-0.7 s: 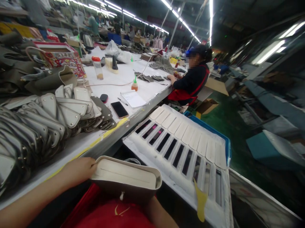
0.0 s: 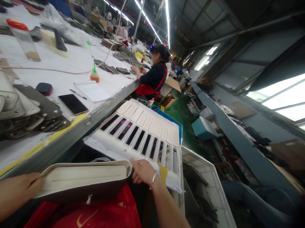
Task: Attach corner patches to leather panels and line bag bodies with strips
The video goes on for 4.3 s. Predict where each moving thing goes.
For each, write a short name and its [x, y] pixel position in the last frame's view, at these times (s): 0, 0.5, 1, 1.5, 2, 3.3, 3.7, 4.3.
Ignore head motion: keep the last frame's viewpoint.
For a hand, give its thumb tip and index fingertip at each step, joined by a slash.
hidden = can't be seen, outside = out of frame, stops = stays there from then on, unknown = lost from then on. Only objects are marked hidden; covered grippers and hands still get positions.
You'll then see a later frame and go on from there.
grey leather bag body: [83, 189] [83, 186] [90, 183] [91, 180] stops
cream lining strip: [83, 177] [84, 177] [91, 176] stops
right hand: [131, 162]/[130, 176] [125, 172]/[126, 180] stops

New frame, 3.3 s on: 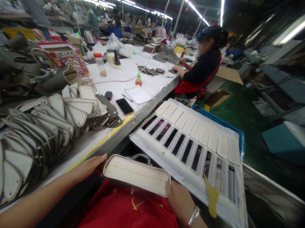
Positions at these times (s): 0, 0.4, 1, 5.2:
grey leather bag body: [136, 179] [137, 179] [137, 178] [129, 172]
cream lining strip: [137, 175] [137, 175] [137, 174] [129, 172]
right hand: [168, 182]/[167, 190] [169, 181]/[167, 191] [168, 182]/[168, 190] [161, 185]/[166, 194]

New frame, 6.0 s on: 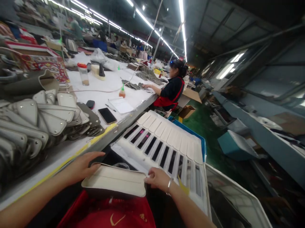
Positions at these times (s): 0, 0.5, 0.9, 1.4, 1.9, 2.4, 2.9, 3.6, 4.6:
grey leather bag body: [114, 187] [111, 190] [116, 190] [115, 187] [112, 181] [111, 179] [112, 184] [111, 185] [109, 185]
left hand: [100, 166]/[105, 157] [114, 171]/[122, 172] [125, 175]/[133, 176] [122, 178]/[135, 176] [110, 167]/[119, 169] [95, 167]/[106, 167] [87, 172]/[104, 168] [122, 194]/[123, 196] [123, 189]/[125, 189]
right hand: [143, 180]/[146, 176] [142, 175]/[139, 176] [142, 177]/[143, 179] [140, 183]/[141, 178] [131, 173]/[127, 171] [113, 167]/[108, 165] [118, 170]/[114, 166] [140, 199]/[138, 199] [135, 189]/[130, 205]

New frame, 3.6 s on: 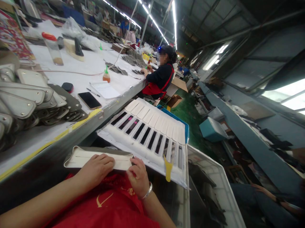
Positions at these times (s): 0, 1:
right hand: [129, 171]/[127, 172] [124, 164]/[119, 178]

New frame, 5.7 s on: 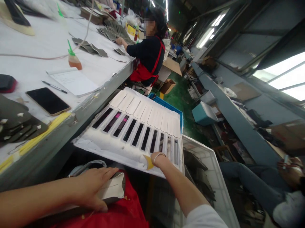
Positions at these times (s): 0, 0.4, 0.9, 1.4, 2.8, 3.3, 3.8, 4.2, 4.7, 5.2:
grey leather bag body: [76, 199] [75, 182] [77, 178] [77, 178] [71, 187] [68, 191] [68, 191] [72, 196] [78, 208] [72, 200]
cream lining strip: [79, 198] [76, 189] [78, 185] [78, 185] [71, 194] [68, 197] [69, 197] [74, 199] [79, 204] [72, 198]
yellow plastic scraper: [150, 162] [142, 175] [135, 170] [127, 173] [126, 174] [126, 179] [127, 186] [129, 189] [132, 194] hidden
left hand: [101, 209]/[117, 169] [116, 173]/[125, 174] [118, 157]/[123, 173] [118, 153]/[124, 175] [115, 165]/[112, 177] [110, 175]/[115, 178] [118, 175]/[124, 178] [122, 177]/[126, 176] [126, 182]/[127, 181] [113, 208]/[120, 170]
right hand: [148, 161]/[150, 160] [148, 174]/[148, 176] [139, 170]/[141, 171] [124, 169]/[124, 168] [115, 162]/[120, 168] [114, 166]/[119, 171] [116, 171]/[122, 178] [120, 173]/[124, 182] [122, 178]/[124, 183] unknown

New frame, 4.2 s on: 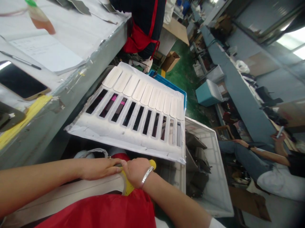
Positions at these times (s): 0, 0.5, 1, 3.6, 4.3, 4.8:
grey leather bag body: [67, 193] [74, 205] [68, 196] [72, 198] [53, 192] [79, 181]
cream lining strip: [69, 196] [76, 201] [68, 195] [69, 191] [52, 197] [79, 186]
yellow plastic scraper: [132, 177] [136, 182] hidden [104, 184] [9, 171] [20, 170]
left hand: [123, 168]/[128, 165] [128, 173]/[130, 169] [116, 198]/[121, 160] outside outside/[4, 176] [15, 211]/[32, 192]

